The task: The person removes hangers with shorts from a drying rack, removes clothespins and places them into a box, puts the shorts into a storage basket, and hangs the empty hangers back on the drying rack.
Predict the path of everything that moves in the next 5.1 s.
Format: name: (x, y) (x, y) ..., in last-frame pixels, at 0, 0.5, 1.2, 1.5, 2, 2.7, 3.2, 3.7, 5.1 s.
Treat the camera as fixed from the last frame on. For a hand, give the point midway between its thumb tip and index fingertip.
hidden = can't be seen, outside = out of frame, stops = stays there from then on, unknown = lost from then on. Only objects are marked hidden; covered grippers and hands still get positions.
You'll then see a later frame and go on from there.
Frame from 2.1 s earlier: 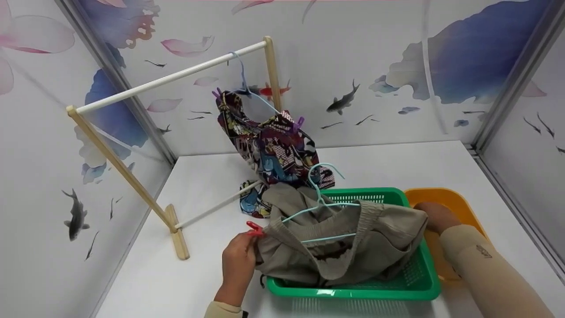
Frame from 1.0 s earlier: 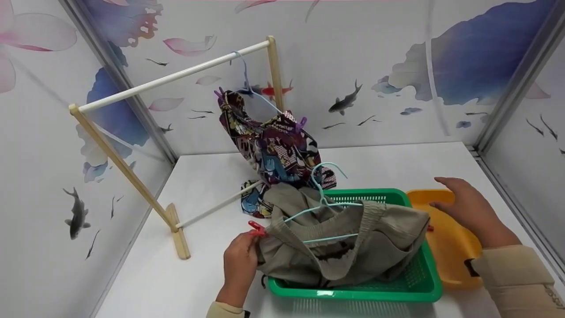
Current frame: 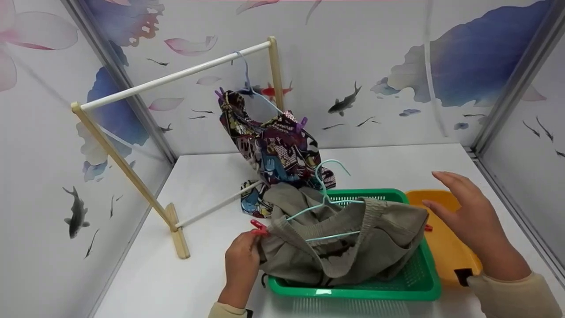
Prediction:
light turquoise hanger: (328, 206) (329, 205) (333, 204) (334, 203) (338, 200) (341, 205) (341, 205) (344, 206) (345, 207)
red clothespin: (259, 228) (260, 226) (265, 223) (266, 223) (270, 223) (273, 224) (275, 227) (277, 228) (275, 232)
left hand: (263, 235) (265, 234) (269, 231) (270, 231) (274, 230) (278, 231) (278, 232) stops
right hand: (430, 190) (406, 199) (364, 214) (344, 220) (326, 222) (286, 226) (274, 227) (274, 227) (278, 236)

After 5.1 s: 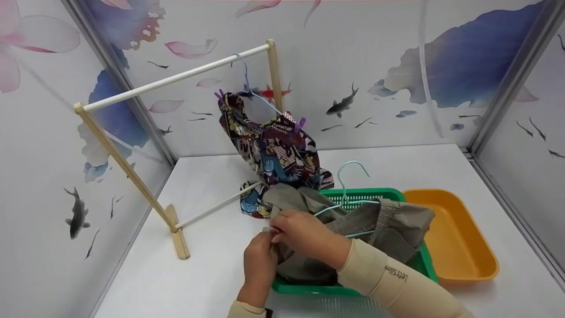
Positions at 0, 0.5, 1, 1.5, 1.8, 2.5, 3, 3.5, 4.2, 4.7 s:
red clothespin: (275, 231) (273, 232) (272, 233) (271, 234) (272, 234) (279, 233) (289, 230) (305, 229) (333, 228) (349, 225)
right hand: (278, 234) (275, 233) (274, 234) (273, 236) (273, 237) (278, 236) (287, 232) (302, 232) (330, 230) (347, 226)

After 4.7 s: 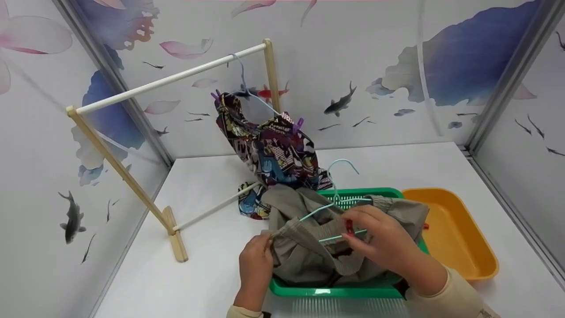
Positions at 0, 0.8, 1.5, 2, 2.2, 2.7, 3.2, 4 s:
red clothespin: (349, 227) (396, 216) (426, 213) (436, 211) (441, 208) (447, 204) (445, 203) (440, 209)
right hand: (346, 228) (391, 216) (422, 215) (433, 212) (437, 210) (440, 207) (437, 204) (435, 215)

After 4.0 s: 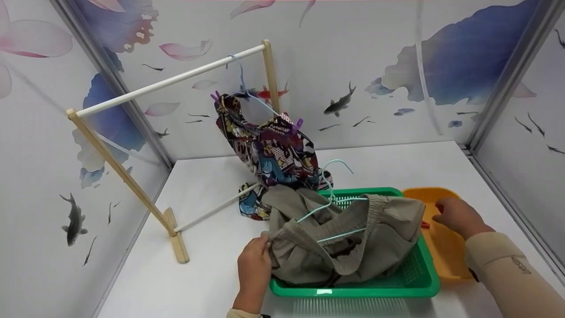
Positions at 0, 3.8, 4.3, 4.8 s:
red clothespin: (441, 208) hidden hidden (442, 234)
right hand: (436, 214) (431, 232) (430, 230) (439, 215)

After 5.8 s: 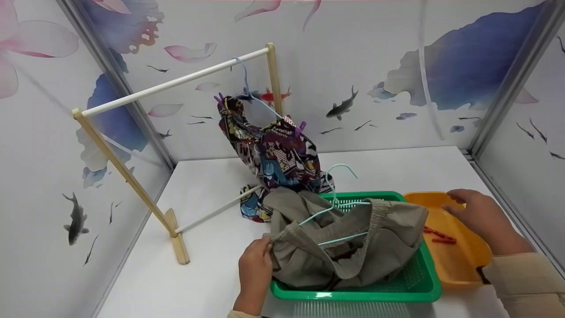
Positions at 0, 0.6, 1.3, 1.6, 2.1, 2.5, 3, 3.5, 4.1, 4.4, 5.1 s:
light turquoise hanger: (335, 209) (335, 210) (343, 215) (347, 218) (354, 221) (359, 223) (364, 225) (368, 220) (375, 217) (378, 218) (380, 218)
left hand: (276, 241) (276, 241) (279, 241) (280, 242) (283, 240) (285, 237) (287, 235) (292, 227) (307, 215) (326, 220) (324, 225)
right hand: (445, 202) (443, 203) (420, 218) (409, 221) (399, 225) (397, 231) (401, 234) (412, 226) (417, 225) stops

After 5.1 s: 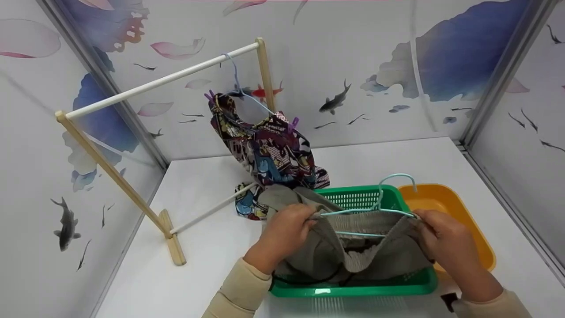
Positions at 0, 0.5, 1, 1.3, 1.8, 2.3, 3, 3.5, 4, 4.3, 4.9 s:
light turquoise hanger: (375, 212) (380, 211) (385, 208) (388, 207) (390, 206) (396, 196) (393, 197) (387, 200) (382, 200) stops
left hand: (320, 221) (321, 216) (313, 213) (310, 212) (298, 209) (290, 205) (299, 215) (305, 226) (312, 232) stops
right hand: (416, 219) (421, 218) (425, 216) (427, 216) (429, 216) (435, 216) (435, 214) (425, 214) (421, 212) stops

